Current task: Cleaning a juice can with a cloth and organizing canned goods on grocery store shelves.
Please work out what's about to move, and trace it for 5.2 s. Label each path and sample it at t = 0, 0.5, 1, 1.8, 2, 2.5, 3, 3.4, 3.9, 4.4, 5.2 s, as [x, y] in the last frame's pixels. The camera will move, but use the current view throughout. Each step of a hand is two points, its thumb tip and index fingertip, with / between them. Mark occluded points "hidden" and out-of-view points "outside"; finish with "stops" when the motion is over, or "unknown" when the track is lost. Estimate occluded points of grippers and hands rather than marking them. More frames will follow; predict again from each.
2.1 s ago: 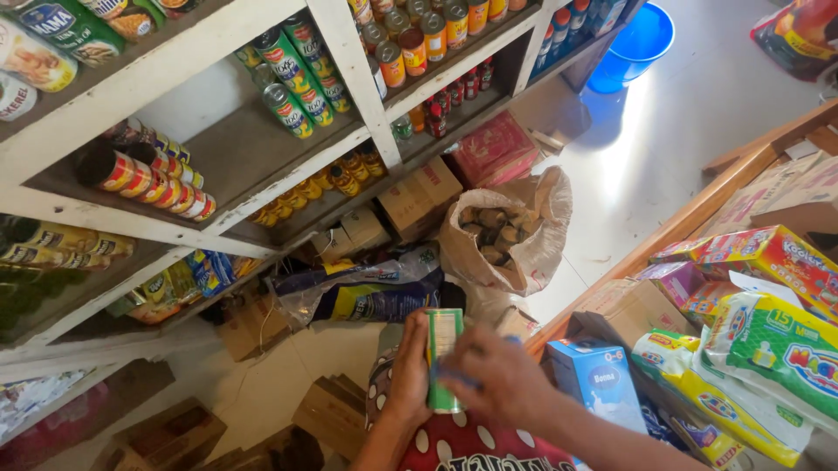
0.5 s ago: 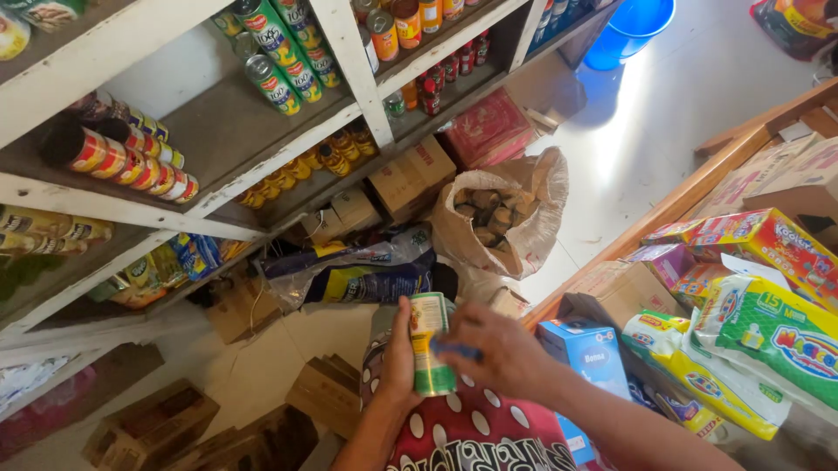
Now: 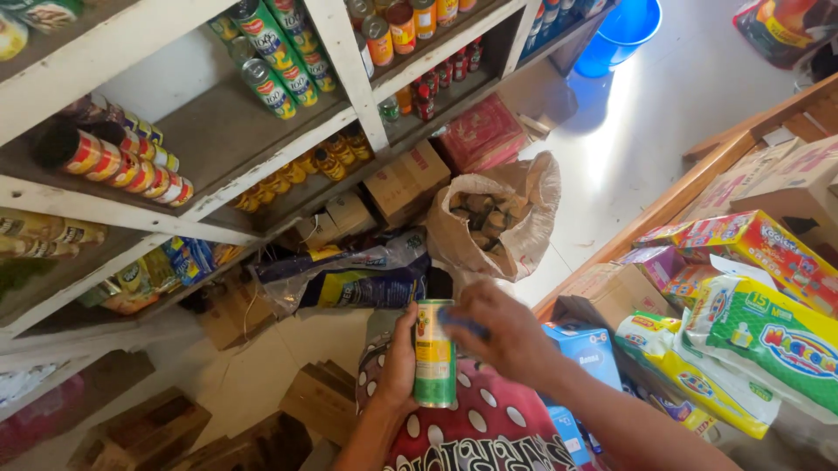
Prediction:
green juice can: [435, 353] [446, 351] [436, 348] [434, 336] [447, 338] [443, 347] [418, 316] [409, 294] stops
blue cloth: [461, 322] [464, 318] [454, 326] [446, 383] [467, 322] [457, 312] [461, 376] [480, 312] [457, 303] [463, 328] [461, 335]
left hand: [410, 307]/[443, 320] [417, 305]/[443, 302] [404, 299]/[439, 322] [413, 305]/[422, 302] [425, 311]/[434, 299] [431, 309]/[449, 290] [379, 286]/[424, 296] [379, 276]/[415, 273] [385, 273]/[406, 280] [385, 270]/[404, 270] [379, 285]/[403, 274]
right hand: [452, 335]/[447, 317] [451, 326]/[453, 308] [444, 335]/[438, 317] [445, 390]/[432, 377] [457, 329]/[452, 305] [449, 318]/[446, 300] [454, 391]/[443, 380] [468, 319]/[479, 291] [445, 299]/[454, 292] [447, 329]/[454, 322] [449, 341]/[449, 323]

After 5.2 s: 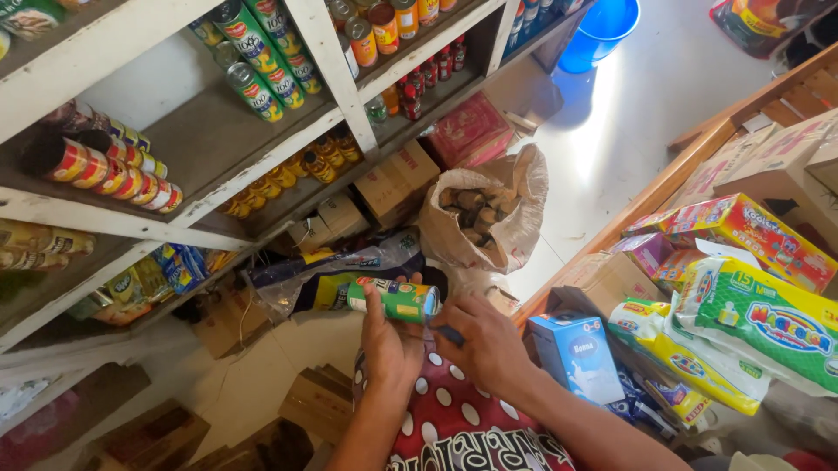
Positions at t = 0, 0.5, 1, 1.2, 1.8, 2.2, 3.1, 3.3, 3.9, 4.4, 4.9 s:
green juice can: [393, 298] [383, 297] [385, 300] [381, 300] [380, 299] [377, 299] [385, 295] [389, 295] [381, 294] [382, 297] [375, 298]
blue cloth: [449, 334] [446, 326] [454, 299] [444, 298] [449, 299] [441, 307] [452, 325] [459, 298] [449, 336] [448, 315] [443, 321]
left hand: [366, 290]/[389, 279] [355, 290]/[388, 277] [358, 290]/[374, 280] [353, 290]/[369, 281] [351, 287]/[367, 279] [350, 288]/[366, 280] [359, 283]/[370, 273] [363, 285]/[375, 274] [355, 287]/[369, 276] [354, 285]/[371, 275] [350, 289]/[366, 280]
right hand: [438, 341]/[437, 323] [427, 336]/[427, 320] [439, 291]/[441, 283] [430, 291]/[430, 281] [439, 297]/[440, 281] [424, 302]/[434, 302] [436, 328]/[437, 317] [440, 294]/[442, 284] [428, 331]/[429, 319] [429, 302]/[431, 293] [423, 321]/[426, 312]

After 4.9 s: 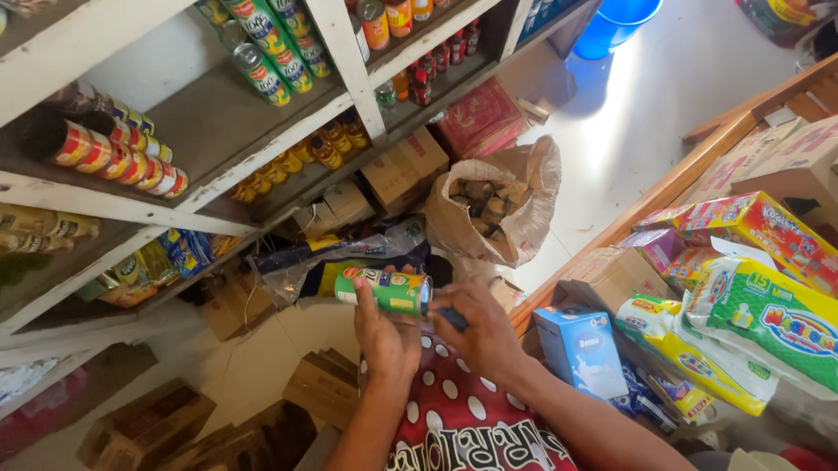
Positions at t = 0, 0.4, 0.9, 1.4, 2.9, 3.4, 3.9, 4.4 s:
green juice can: [382, 290] [388, 287] [395, 285] [442, 307] stops
blue cloth: [452, 317] [454, 320] [466, 311] [484, 299] [474, 303] [553, 272] [539, 273] [470, 303]
left hand: [358, 281]/[374, 271] [364, 276]/[385, 269] [385, 269]/[376, 260] [452, 323]/[446, 280] [455, 320]/[454, 278] [452, 321]/[450, 277] stops
right hand: [431, 316]/[434, 307] [429, 317]/[430, 307] [459, 285]/[461, 280] [462, 296]/[464, 286] [457, 304]/[462, 297] [457, 314]/[475, 310] [453, 312]/[474, 311] [450, 304]/[460, 298]

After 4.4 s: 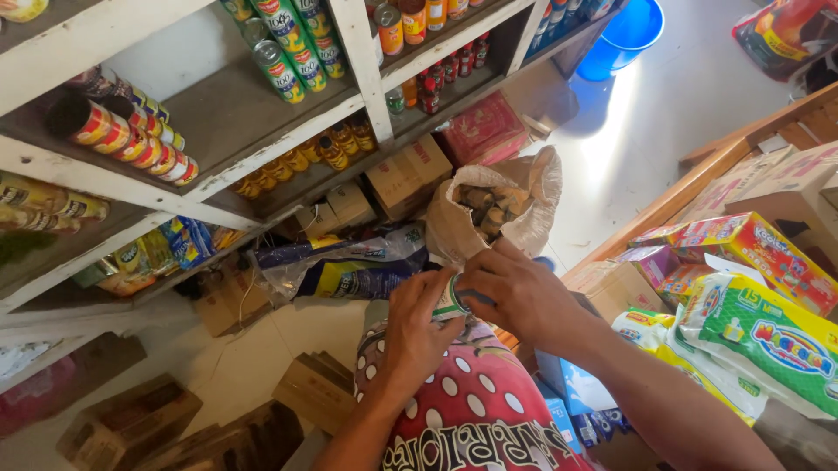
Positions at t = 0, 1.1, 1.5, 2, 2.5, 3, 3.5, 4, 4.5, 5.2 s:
green juice can: [448, 298] [450, 296] [449, 297] [451, 302] [458, 305] [454, 302] [450, 305] [445, 316] [444, 326] [443, 341]
blue cloth: [478, 297] [486, 303] [484, 305] [480, 292] [488, 274] [481, 290] [483, 311] [496, 280] [453, 276] [456, 280]
left hand: [460, 314]/[458, 268] [458, 316]/[455, 269] [457, 316]/[453, 269] [461, 325]/[455, 275] [471, 326]/[458, 276] [459, 325]/[454, 274] [454, 329]/[454, 277] [467, 324]/[449, 283] [415, 270]/[445, 284] [432, 298]/[445, 321]
right hand: [459, 297]/[468, 293] [471, 309]/[482, 302] [471, 310]/[478, 305] [467, 300]/[462, 290] [479, 281]/[473, 269] [478, 298]/[473, 281] [477, 322]/[477, 315] [480, 269]/[477, 258] [476, 257]/[471, 231] [458, 291]/[446, 273]

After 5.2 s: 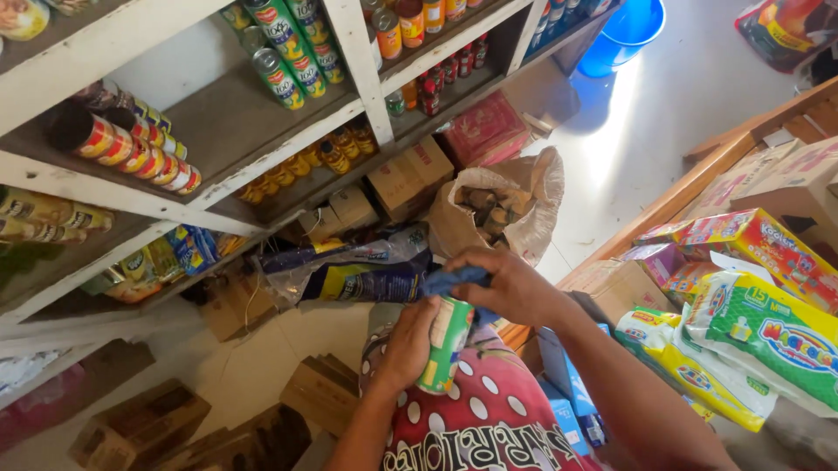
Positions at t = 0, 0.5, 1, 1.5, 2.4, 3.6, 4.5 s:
green juice can: [445, 345] [458, 347] [463, 343] [470, 344] [447, 331] [400, 299] [393, 263]
blue cloth: [456, 284] [487, 311] [500, 310] [495, 308] [454, 282] [450, 342] [461, 324]
left hand: [432, 302]/[447, 325] [464, 320]/[465, 314] [470, 322]/[471, 308] [475, 326]/[475, 314] [425, 278]/[449, 288] [364, 281]/[368, 244] [416, 286]/[390, 258]
right hand: [458, 295]/[446, 277] [496, 318]/[484, 302] [507, 309]/[491, 294] [496, 318]/[482, 302] [453, 298]/[454, 267] [441, 300]/[423, 297] [459, 295]/[441, 308]

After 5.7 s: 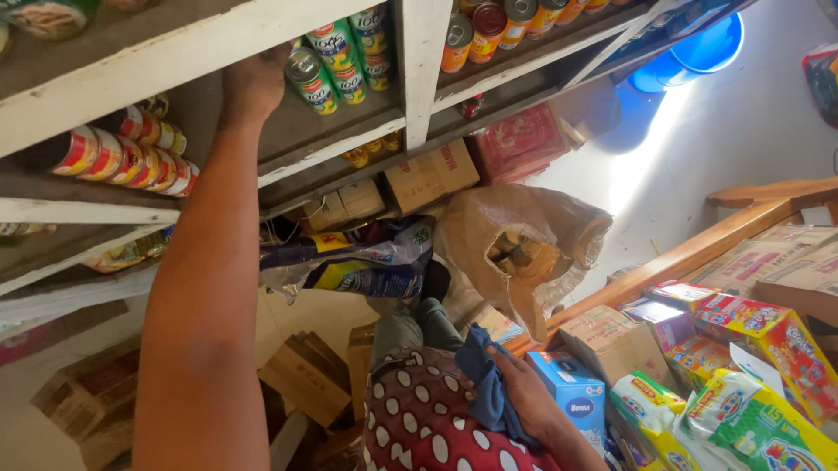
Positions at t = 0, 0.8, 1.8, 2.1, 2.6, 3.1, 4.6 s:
left hand: [283, 37]/[281, 29] [251, 26]/[247, 15] [258, 22]/[251, 8] [260, 24]/[252, 11] [246, 19]/[237, 6] [260, 64]/[250, 51] [478, 410]/[479, 407]
right hand: [493, 348]/[472, 360] [502, 360]/[482, 370] [492, 356]/[472, 368] [493, 356]/[478, 367] [496, 357]/[479, 367] [504, 358]/[491, 364] [461, 235]/[460, 223]

